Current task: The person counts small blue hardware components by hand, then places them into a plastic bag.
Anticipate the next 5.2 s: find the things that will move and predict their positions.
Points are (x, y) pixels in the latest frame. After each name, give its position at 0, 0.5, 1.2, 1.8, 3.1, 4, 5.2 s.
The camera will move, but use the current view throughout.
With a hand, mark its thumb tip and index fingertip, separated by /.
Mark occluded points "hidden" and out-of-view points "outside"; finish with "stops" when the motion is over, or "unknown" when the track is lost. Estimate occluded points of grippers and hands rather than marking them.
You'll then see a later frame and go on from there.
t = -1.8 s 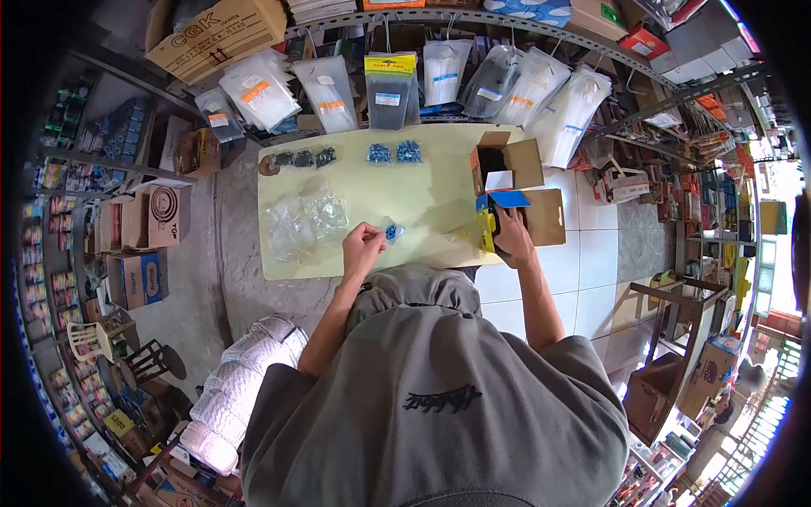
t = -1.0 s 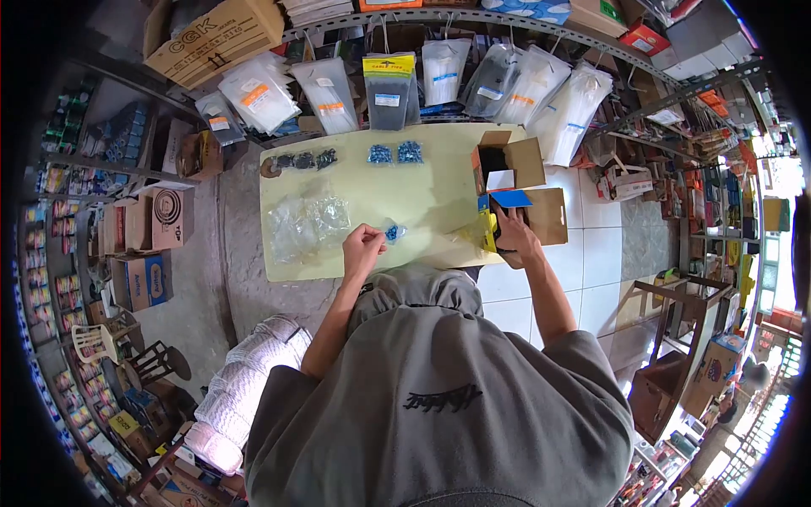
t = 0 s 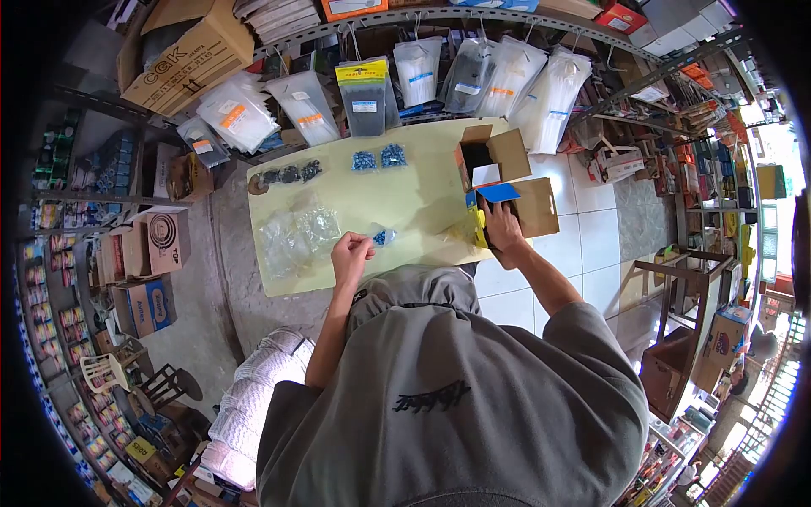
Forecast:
handful of small blue components: hidden hidden hidden (493, 225) (510, 220) (474, 212) (447, 195)
right hand: (491, 221)/(485, 198) (491, 220)/(483, 194) (491, 212)/(485, 196) (490, 208)/(488, 204) (514, 202)/(512, 208) (474, 191)/(470, 200) (433, 194)/(436, 191)

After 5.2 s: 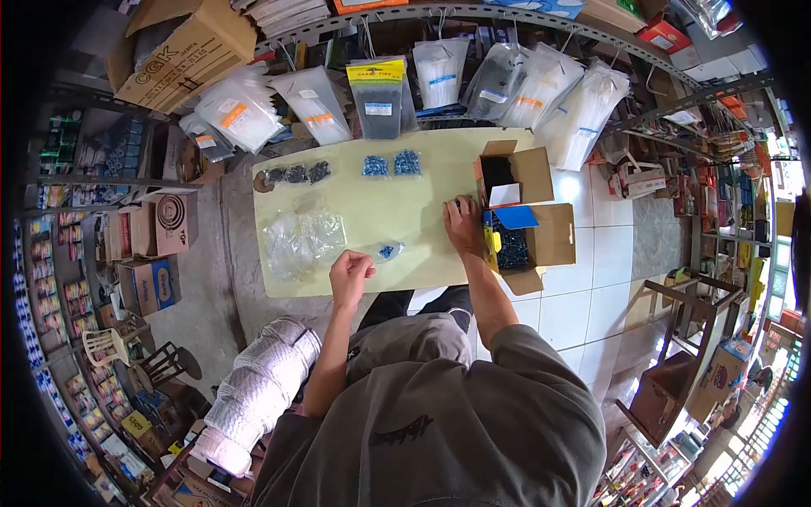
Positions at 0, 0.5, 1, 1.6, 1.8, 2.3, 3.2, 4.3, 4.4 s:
right hand: (446, 209)/(450, 206) (443, 210)/(450, 203) (443, 211)/(449, 203) (440, 216)/(450, 203) (439, 217)/(451, 200) (438, 219)/(453, 196) (453, 212)/(451, 206) (407, 241)/(405, 231) (391, 256)/(388, 245)

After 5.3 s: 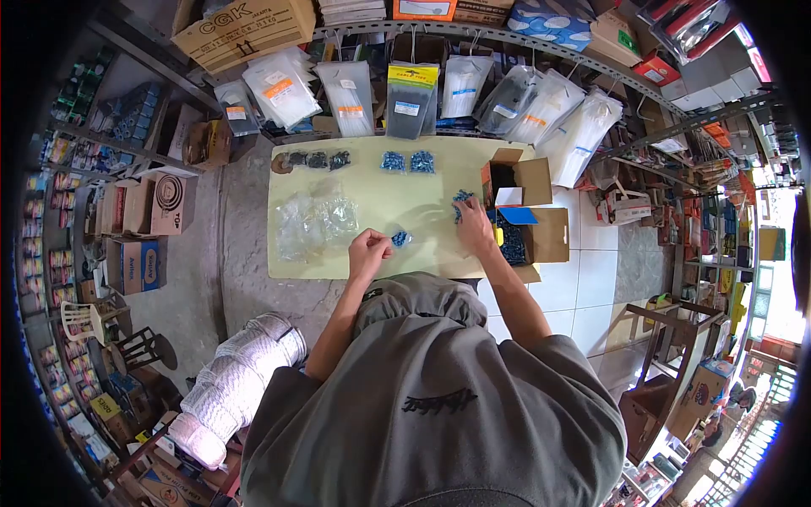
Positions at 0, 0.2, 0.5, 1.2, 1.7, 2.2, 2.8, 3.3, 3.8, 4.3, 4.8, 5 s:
right hand: (464, 214)/(457, 203) (465, 212)/(460, 204) (464, 209)/(463, 204) (457, 214)/(456, 205) (436, 218)/(435, 211) (420, 232)/(419, 225) (447, 223)/(447, 218) (415, 234)/(413, 226) (441, 225)/(439, 217) (457, 223)/(455, 216) (407, 241)/(407, 230) (425, 236)/(425, 226)

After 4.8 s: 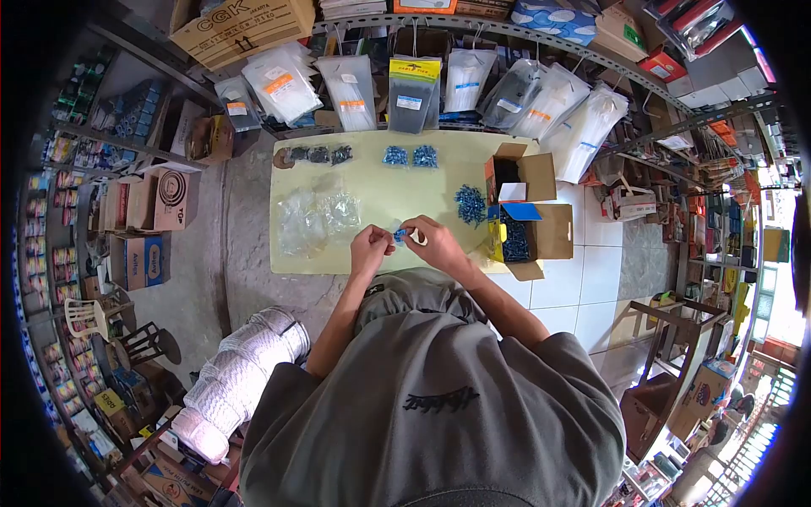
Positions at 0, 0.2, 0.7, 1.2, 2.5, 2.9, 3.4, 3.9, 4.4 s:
right hand: (408, 237)/(408, 226) (427, 232)/(427, 221) (466, 224)/(468, 220) (467, 225)/(469, 219) (471, 229)/(473, 227) (472, 228)/(474, 226) (475, 226)/(477, 224) (470, 231)/(475, 224) (406, 237)/(403, 224)

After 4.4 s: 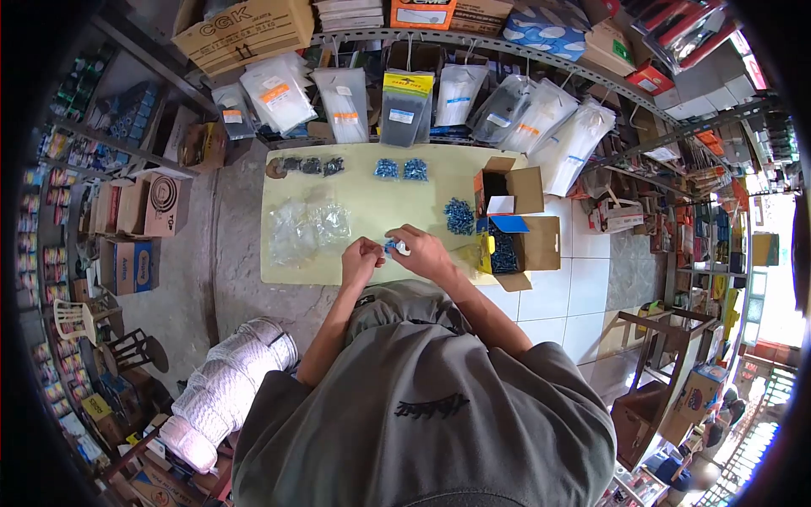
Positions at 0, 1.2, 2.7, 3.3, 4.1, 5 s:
right hand: (396, 248)/(393, 235) (460, 216)/(460, 213) (412, 231)/(411, 222) (429, 219)/(427, 214) (446, 205)/(447, 204) (414, 234)/(412, 223)

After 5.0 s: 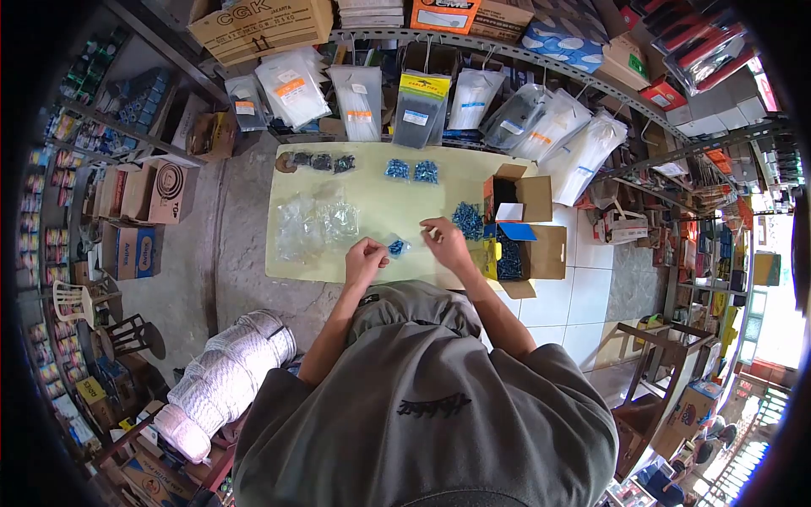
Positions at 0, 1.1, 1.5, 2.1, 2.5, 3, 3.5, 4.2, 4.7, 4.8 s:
small clear plastic bag of blue components: (397, 247) (398, 249) (407, 241) (400, 241) (410, 241) (415, 252) (414, 255) (418, 249) (422, 254) (424, 255)
left hand: (384, 248)/(383, 250) (401, 255)/(398, 244) (404, 240)/(403, 233) (390, 230)/(393, 227) (400, 249)/(403, 244) (406, 254)/(404, 252) (407, 247)/(401, 248) (407, 240)/(412, 238) (415, 246)/(417, 242) (419, 246)/(419, 239)
right hand: (422, 237)/(422, 225) (400, 240)/(399, 235) (403, 223)/(406, 226) (406, 242)/(410, 233) (418, 249)/(419, 244) (419, 260)/(420, 260) (419, 245)/(431, 240) (430, 242)/(426, 240) (428, 253)/(419, 242) (429, 257)/(419, 245)

